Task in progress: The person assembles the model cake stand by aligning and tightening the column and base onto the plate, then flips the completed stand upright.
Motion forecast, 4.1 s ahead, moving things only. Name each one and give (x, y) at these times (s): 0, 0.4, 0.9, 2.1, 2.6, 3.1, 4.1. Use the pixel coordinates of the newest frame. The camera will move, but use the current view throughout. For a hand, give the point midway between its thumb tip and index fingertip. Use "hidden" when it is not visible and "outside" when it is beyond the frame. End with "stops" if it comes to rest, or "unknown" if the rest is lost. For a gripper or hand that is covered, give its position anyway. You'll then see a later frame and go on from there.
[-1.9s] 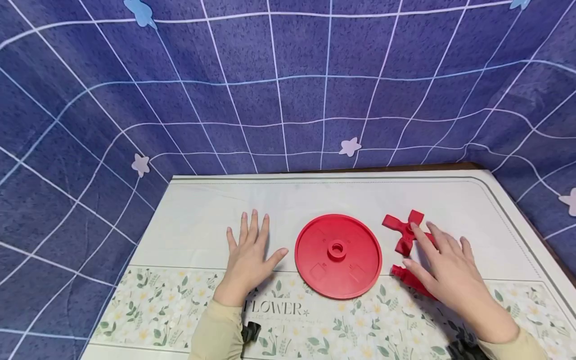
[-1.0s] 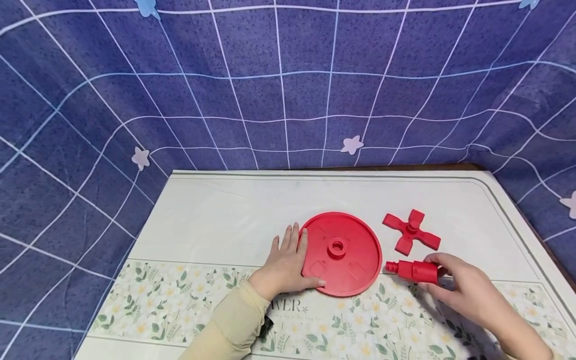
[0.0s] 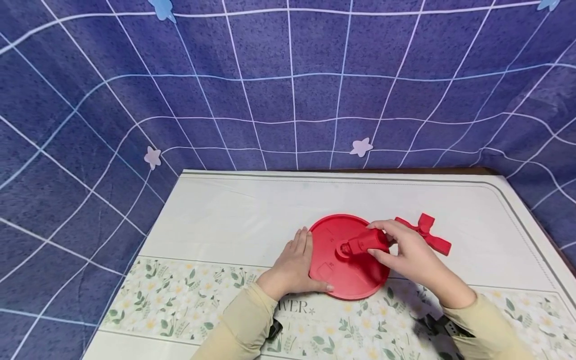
red cylindrical column: (365, 243) (353, 243) (347, 244) stops
right hand: (363, 241) (350, 236) (338, 237) (335, 234) (336, 240) (337, 239) (339, 233)

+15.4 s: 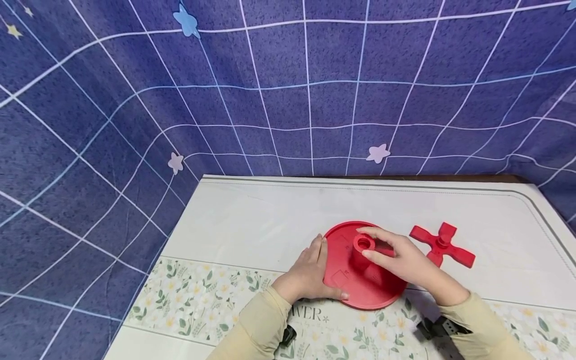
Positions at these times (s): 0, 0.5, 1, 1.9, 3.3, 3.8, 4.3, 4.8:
red cross-shaped base: (442, 245) (442, 245) (442, 246) (441, 237) (385, 241) (369, 236) (364, 237) (362, 240)
right hand: (356, 242) (432, 235) (455, 260) (461, 246) (379, 230) (356, 235) (338, 250) (336, 251)

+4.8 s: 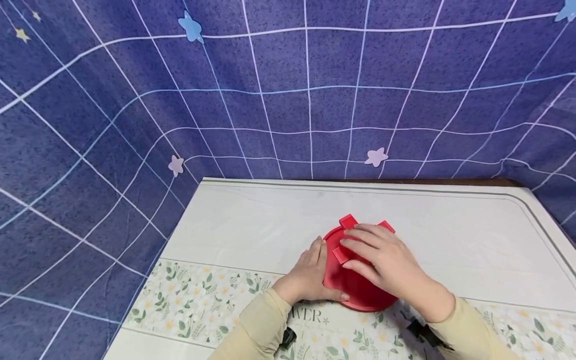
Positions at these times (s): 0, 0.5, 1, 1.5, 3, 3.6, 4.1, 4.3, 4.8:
right hand: (337, 251) (377, 224) (386, 243) (381, 257) (382, 237) (385, 253) (378, 264) (376, 267) (372, 269)

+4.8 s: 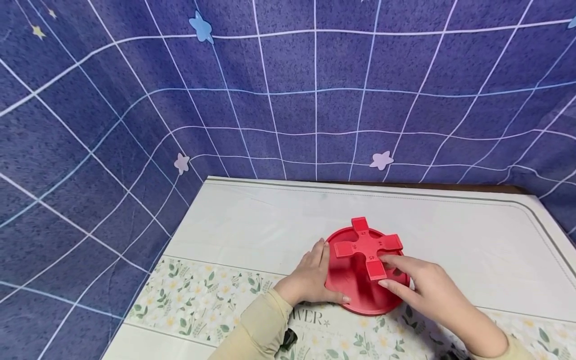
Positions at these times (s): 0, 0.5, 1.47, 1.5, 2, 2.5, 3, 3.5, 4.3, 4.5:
right hand: (376, 272) (394, 248) (380, 269) (378, 269) (372, 272) (397, 238) (390, 243) (392, 257) (378, 268) (375, 271)

